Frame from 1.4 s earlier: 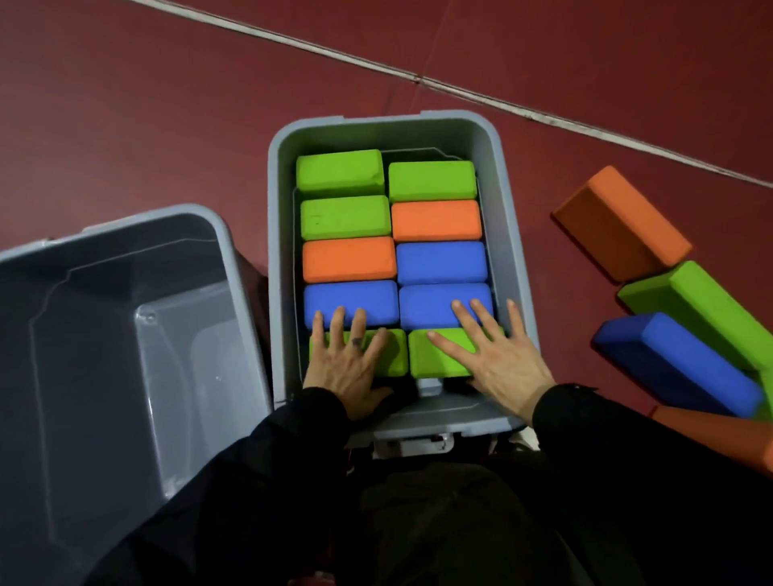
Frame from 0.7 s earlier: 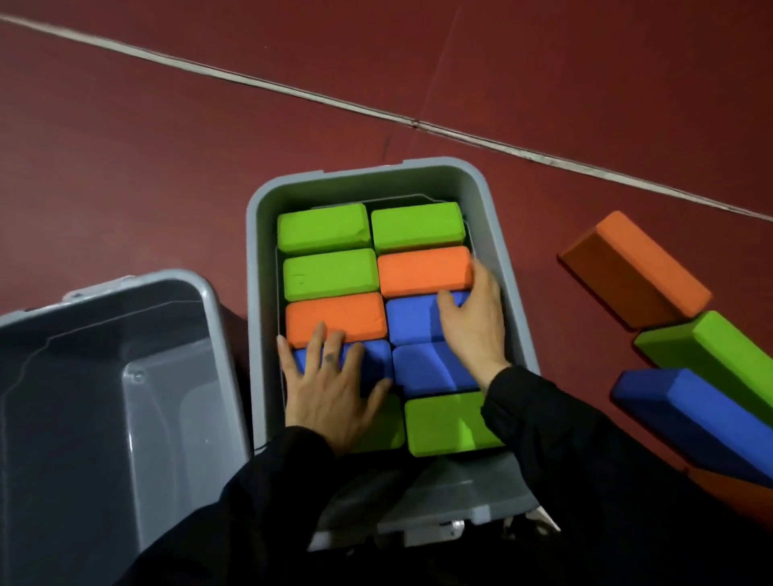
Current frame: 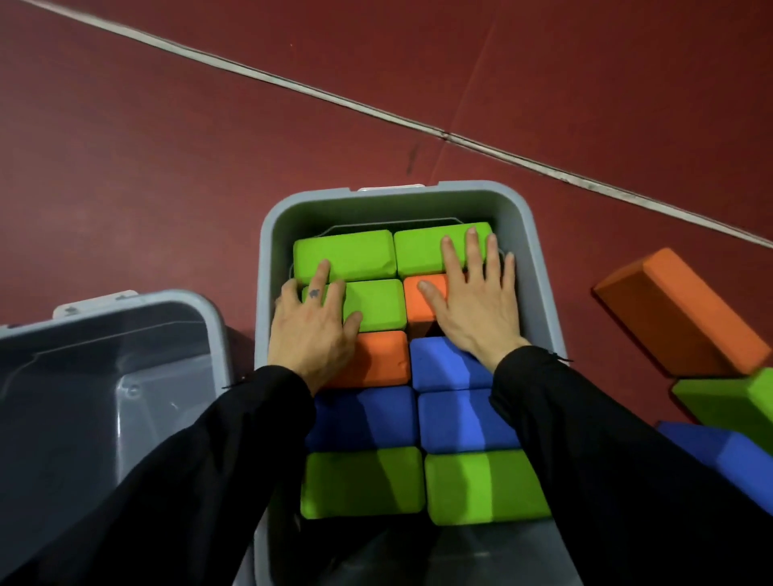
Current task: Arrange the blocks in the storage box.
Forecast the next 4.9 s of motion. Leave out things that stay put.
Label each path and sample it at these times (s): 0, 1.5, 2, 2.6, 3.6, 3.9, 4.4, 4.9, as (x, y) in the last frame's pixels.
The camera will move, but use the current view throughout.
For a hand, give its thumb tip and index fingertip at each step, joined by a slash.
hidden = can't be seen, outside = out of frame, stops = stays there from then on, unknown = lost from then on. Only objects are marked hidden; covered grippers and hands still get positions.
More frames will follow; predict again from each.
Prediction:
green foam block: (362, 483) (350, 461) (362, 482) (367, 477) (367, 475) (366, 487) (367, 482) (370, 489)
green foam block: (486, 487) (476, 457) (479, 485) (484, 472) (483, 476) (481, 482) (480, 479) (482, 485)
left hand: (351, 310)/(332, 285) (371, 501)/(384, 432) (417, 513)/(393, 433) (355, 458)/(310, 428) (341, 498)/(375, 441) (379, 511)/(385, 443) (345, 535)/(363, 461) (344, 533)/(366, 456)
right hand: (427, 284)/(451, 242) (482, 498)/(462, 425) (455, 500)/(471, 408) (512, 482)/(507, 466) (518, 486)/(480, 436) (515, 507)/(480, 440) (524, 521)/(489, 443) (523, 522)/(487, 449)

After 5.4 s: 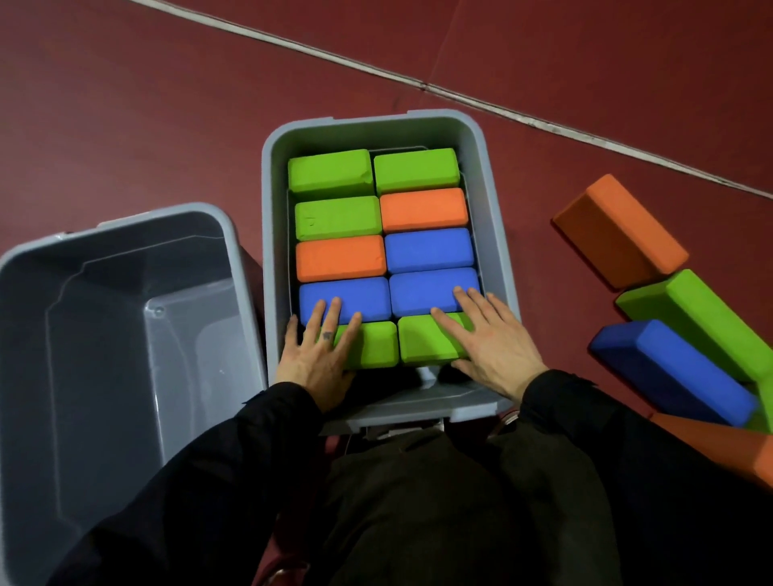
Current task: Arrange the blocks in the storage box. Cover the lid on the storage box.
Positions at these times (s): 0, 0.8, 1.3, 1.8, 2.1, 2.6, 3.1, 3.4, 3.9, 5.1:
white box lid: hidden outside outside outside outside outside outside outside hidden (413, 271)
green foam block: (354, 346) (387, 381) hidden hidden hidden hidden hidden hidden hidden hidden
green foam block: (440, 338) (464, 329) (464, 329) (464, 329) hidden hidden hidden hidden hidden hidden
left hand: (357, 372)/(355, 312) (448, 326)/(442, 304) outside outside outside outside outside outside outside (264, 352)/(260, 366)
right hand: (459, 367)/(442, 306) (504, 327)/(497, 327) outside outside outside outside outside unknown

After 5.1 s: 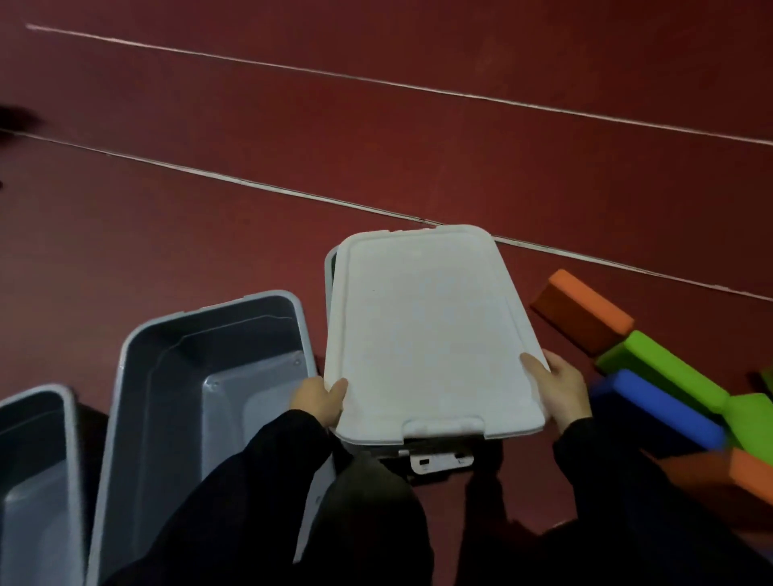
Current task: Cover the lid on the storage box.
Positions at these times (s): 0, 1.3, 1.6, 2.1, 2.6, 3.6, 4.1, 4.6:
gray storage box: (425, 452) (443, 390) (446, 401) (460, 414) (467, 438) (453, 433) (447, 431) (444, 346)
white box lid: (432, 335) (449, 333) (463, 333) (473, 337) (475, 344) (467, 343) (462, 345) (471, 271)
left hand: (342, 381)/(335, 398) (465, 412)/(454, 420) (385, 338)/(372, 323) (362, 337)/(352, 326) (372, 332)/(347, 342) (366, 335)/(355, 313) (417, 390)/(414, 395) (419, 314)/(397, 309)
right hand: (522, 359)/(524, 352) (536, 385)/(553, 395) (554, 388)/(555, 388) (576, 364)/(587, 369) (583, 358)/(606, 378) (583, 372)/(601, 357) (528, 404)/(512, 429) (467, 300)/(460, 306)

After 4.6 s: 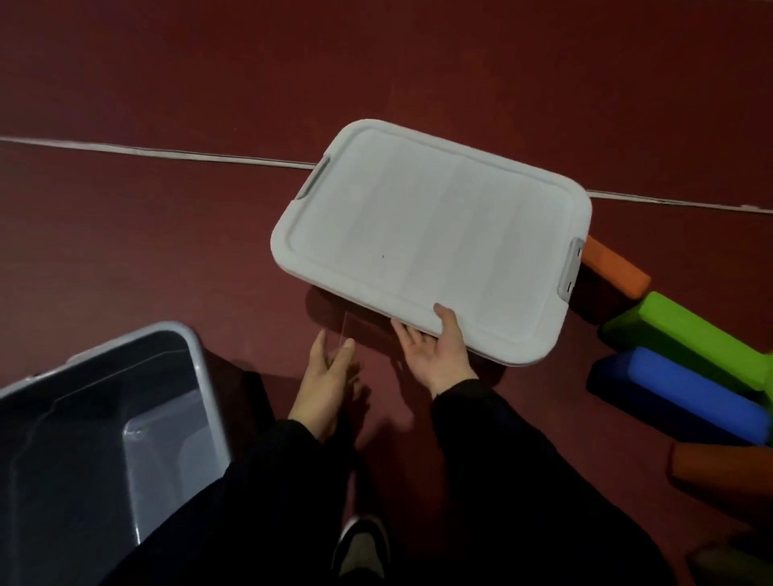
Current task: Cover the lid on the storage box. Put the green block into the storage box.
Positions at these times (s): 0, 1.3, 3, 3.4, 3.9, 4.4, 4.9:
gray storage box: (417, 324) (396, 218) stops
white box lid: (432, 239) (424, 129) stops
gray storage box: (109, 447) (163, 486) hidden (538, 471) stops
green foam block: hidden hidden outside outside outside outside (583, 559)
left hand: (351, 339)/(326, 326) (314, 570)/(280, 507) unknown
right hand: (423, 298)/(417, 303) (425, 454)/(415, 442) outside outside outside outside outside

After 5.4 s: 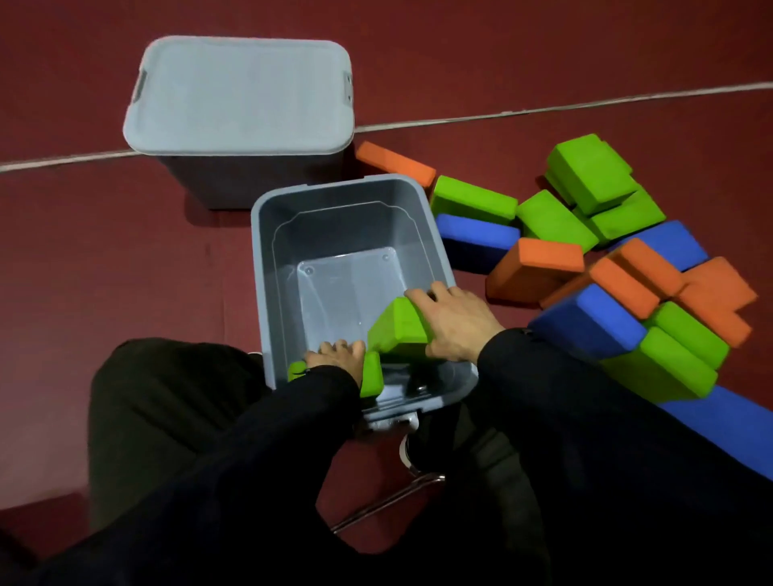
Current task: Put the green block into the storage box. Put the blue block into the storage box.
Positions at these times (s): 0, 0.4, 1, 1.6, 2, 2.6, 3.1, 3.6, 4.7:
green foam block: (344, 375) (366, 379) (354, 358) (342, 350) (340, 361) (361, 354) stops
green foam block: (408, 329) (407, 362) (418, 365) (410, 364) (415, 365) (423, 366) hidden hidden (419, 366)
blue foam block: (588, 323) (588, 323) (588, 323) (588, 323) (588, 323) (588, 323) (588, 323) (613, 318) (584, 287)
green foam block: (662, 366) (662, 366) (662, 366) (662, 366) (662, 366) (662, 366) (662, 366) (649, 380) (679, 312)
left hand: (348, 373)/(350, 348) (355, 404)/(353, 363) (334, 387)/(341, 356) (367, 390)/(364, 362) (380, 395)/(367, 366) (417, 358)/(402, 350) (531, 332)/(514, 314) (596, 351)/(608, 325) (583, 319)/(579, 254)
right hand: (434, 350)/(413, 298) (427, 374)/(403, 340) (406, 391)/(392, 346) (384, 384)/(384, 350) (429, 305)/(422, 293) (453, 323)/(442, 323) (570, 333)/(564, 319) (648, 417)/(669, 384) (712, 344)/(760, 301)

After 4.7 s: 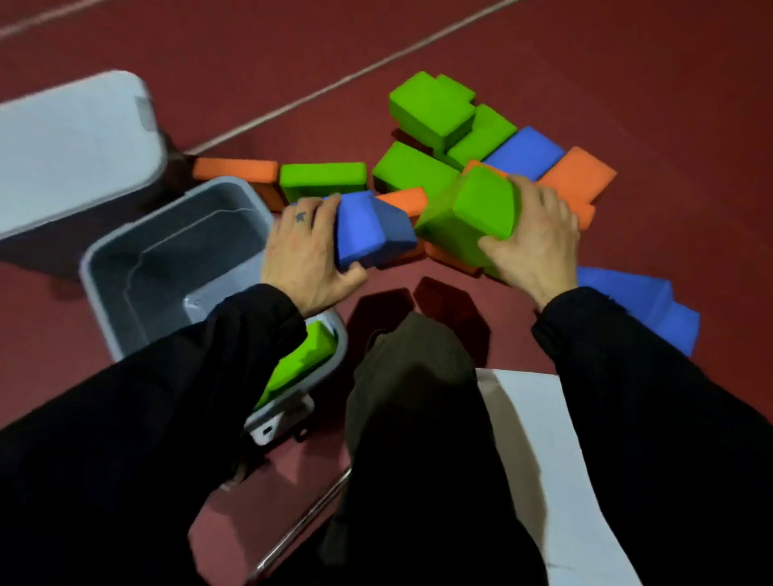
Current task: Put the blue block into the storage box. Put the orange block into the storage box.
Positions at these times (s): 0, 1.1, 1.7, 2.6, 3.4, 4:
blue foam block: (362, 230) (193, 370) (192, 358) (187, 352) stops
green foam block: (473, 217) (280, 315) (296, 323) hidden (315, 334) (315, 334)
orange foam block: (405, 203) (405, 203) (405, 203) (405, 203) (396, 229) (338, 192)
orange foam block: (444, 256) (444, 256) (444, 256) (444, 256) (447, 222) (429, 203)
left hand: (356, 263)/(333, 202) (212, 390)/(192, 355) (222, 366)/(206, 330) (295, 277)/(281, 250) (375, 231)/(377, 211) (319, 223)/(296, 164)
right hand: (484, 240)/(513, 182) (272, 325)/(240, 298) (254, 344)/(246, 298) (321, 243)/(323, 233) (460, 257)/(464, 222) (432, 225)/(460, 174)

